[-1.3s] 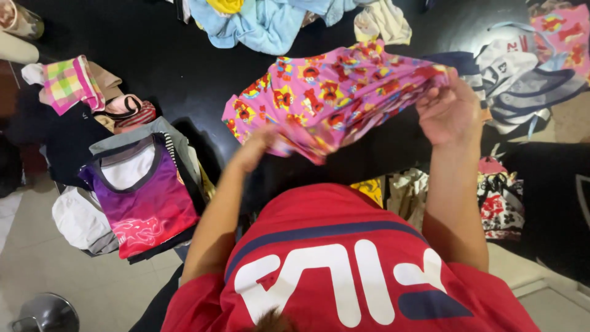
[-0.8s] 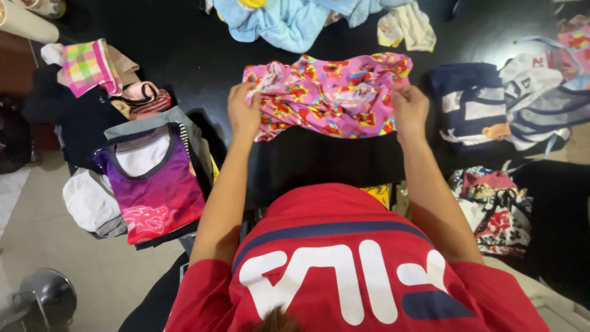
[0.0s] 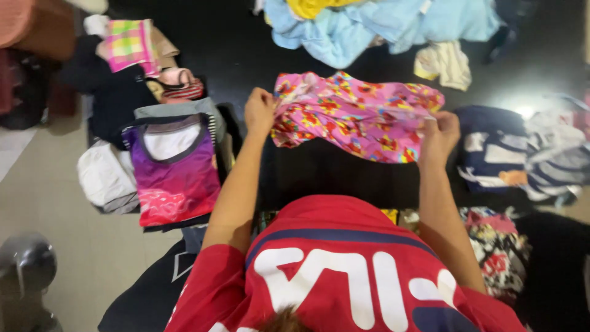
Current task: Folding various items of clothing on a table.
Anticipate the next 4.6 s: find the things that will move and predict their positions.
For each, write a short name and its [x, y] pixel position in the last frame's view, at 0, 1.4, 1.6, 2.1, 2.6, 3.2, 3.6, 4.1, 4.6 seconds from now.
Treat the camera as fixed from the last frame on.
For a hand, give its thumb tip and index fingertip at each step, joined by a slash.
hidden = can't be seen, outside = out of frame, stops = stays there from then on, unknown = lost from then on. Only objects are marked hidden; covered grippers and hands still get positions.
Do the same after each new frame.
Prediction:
pink cartoon-print shirt: [355, 117] [372, 111] [373, 99] [392, 98] [373, 107] [450, 98] [388, 114] [359, 114] [388, 91]
left hand: [272, 96]/[268, 97] [238, 71]/[239, 62] [233, 62]/[234, 54] [259, 55]/[264, 48] [376, 113]/[388, 67] [279, 44]/[289, 39] [363, 88]/[376, 78] [342, 88]/[355, 77] [325, 87]/[334, 81]
right hand: [427, 116]/[434, 115] [534, 123]/[528, 122] [534, 111]/[528, 98] [544, 121]/[544, 108] [391, 81]/[397, 80] [553, 98]/[567, 65] [351, 125]/[367, 89] [379, 82]/[386, 70] [418, 69]/[425, 61]

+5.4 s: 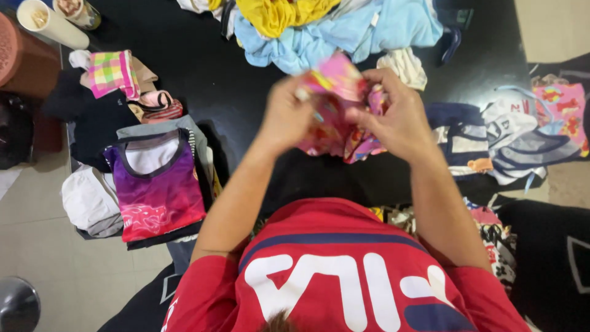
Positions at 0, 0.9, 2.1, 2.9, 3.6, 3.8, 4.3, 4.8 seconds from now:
pink cartoon-print shirt: [339, 109] [344, 100] [344, 120] [333, 120] [343, 123] [355, 135] [352, 152] [345, 150]
left hand: [322, 94]/[328, 80] [303, 102]/[308, 89] [334, 107]/[335, 93] [286, 92]/[286, 81] [228, 73]/[232, 71] [231, 85]/[229, 74] [248, 142]/[244, 143] [230, 101]/[229, 103]
right hand: [351, 105]/[363, 86] [396, 95]/[398, 75] [368, 144]/[368, 131] [387, 123]/[387, 112] [468, 98]/[466, 97] [473, 109]/[474, 106] [443, 160]/[451, 164] [463, 133]/[458, 133]

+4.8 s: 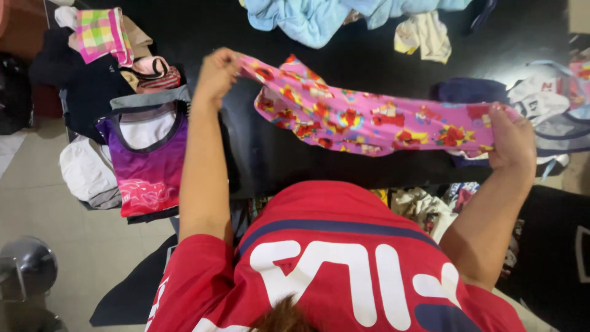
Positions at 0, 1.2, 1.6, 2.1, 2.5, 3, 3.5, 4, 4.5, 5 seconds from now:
pink cartoon-print shirt: [364, 120] [332, 95] [341, 112] [340, 113] [339, 112] [336, 113] [347, 113] [335, 110] [334, 112] [332, 115]
left hand: [241, 61]/[240, 63] [236, 131]/[240, 130] [237, 158]/[236, 157] [314, 140]/[310, 130] [307, 151]/[305, 127] [311, 175]/[317, 154] [288, 145]/[282, 122] [259, 97]/[246, 91] [250, 103]/[247, 105] [257, 140]/[249, 142]
right hand: [496, 106]/[490, 106] [445, 128]/[451, 121] [439, 144]/[456, 136] [356, 145]/[360, 124] [407, 136]/[422, 121] [394, 139]/[411, 121] [378, 136]/[391, 116] [293, 119]/[288, 109] [294, 119]/[301, 111] [300, 162]/[289, 151]

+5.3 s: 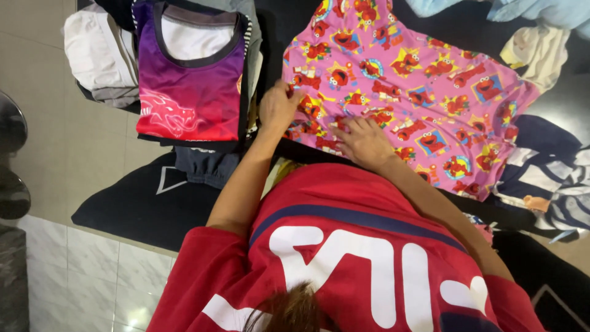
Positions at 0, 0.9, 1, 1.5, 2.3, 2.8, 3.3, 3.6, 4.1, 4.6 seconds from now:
pink cartoon-print shirt: [401, 103] [404, 103] [405, 102] [400, 105] [415, 121] [425, 104] [401, 125] [403, 124] [399, 118] [397, 119]
left hand: [302, 93]/[288, 91] [289, 115]/[299, 95] [302, 110]/[306, 88] [339, 127]/[349, 100] [371, 1]/outside outside [312, 93]/[316, 93] [310, 104]/[312, 101] [367, 105]/[373, 80] [372, 93]/[374, 60]
right hand: [339, 148]/[332, 129] [337, 149]/[330, 129] [339, 151]/[331, 130] [389, 138]/[402, 114] [536, 103]/[536, 97] [555, 114]/[562, 110] [512, 155]/[506, 157] [504, 160]/[503, 159] [431, 124]/[449, 106] [514, 130]/[528, 122]

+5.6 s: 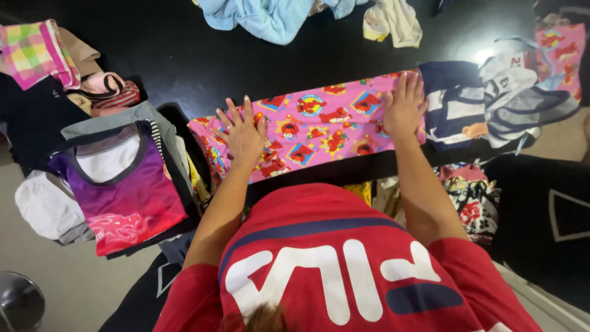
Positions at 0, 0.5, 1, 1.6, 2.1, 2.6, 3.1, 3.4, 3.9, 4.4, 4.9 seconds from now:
left hand: [264, 118]/[245, 97] [274, 122]/[259, 99] [220, 127]/[211, 112] [241, 170]/[243, 159] [232, 169]/[222, 164] [225, 131]/[222, 120] [213, 146]/[216, 130] [204, 146]/[202, 134] [225, 137]/[223, 138] [216, 148]/[215, 147] [218, 140]/[214, 143]
right hand: [383, 90]/[400, 70] [343, 98]/[353, 72] [344, 98]/[342, 77] [261, 160]/[255, 153] [269, 162]/[262, 144] [272, 142]/[265, 115] [277, 147]/[266, 131] [274, 149]/[264, 132] [255, 166]/[241, 147] [259, 160]/[249, 134] [272, 157]/[262, 133]

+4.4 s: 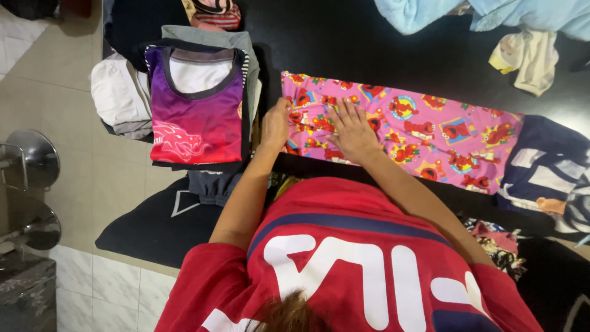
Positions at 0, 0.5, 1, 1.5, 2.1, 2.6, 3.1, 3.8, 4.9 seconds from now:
pink cartoon-print shirt: [398, 132] [389, 126] [402, 130] [410, 130] [406, 129] [403, 131] [387, 115] [374, 110] [373, 87]
left hand: [287, 106]/[287, 105] [295, 99]/[289, 100] [381, 151]/[397, 129] [385, 147]/[401, 122] [410, 175]/[437, 154] [409, 173]/[437, 153] [387, 140]/[392, 136] [397, 151]/[417, 124] [353, 118]/[359, 89]
right hand: [326, 137]/[330, 107] [343, 139]/[344, 112] [427, 141]/[447, 123] [466, 154]/[490, 141] [496, 160]/[530, 157] [501, 156]/[504, 165] [424, 149]/[442, 128] [446, 134]/[473, 124] [366, 120]/[367, 94]

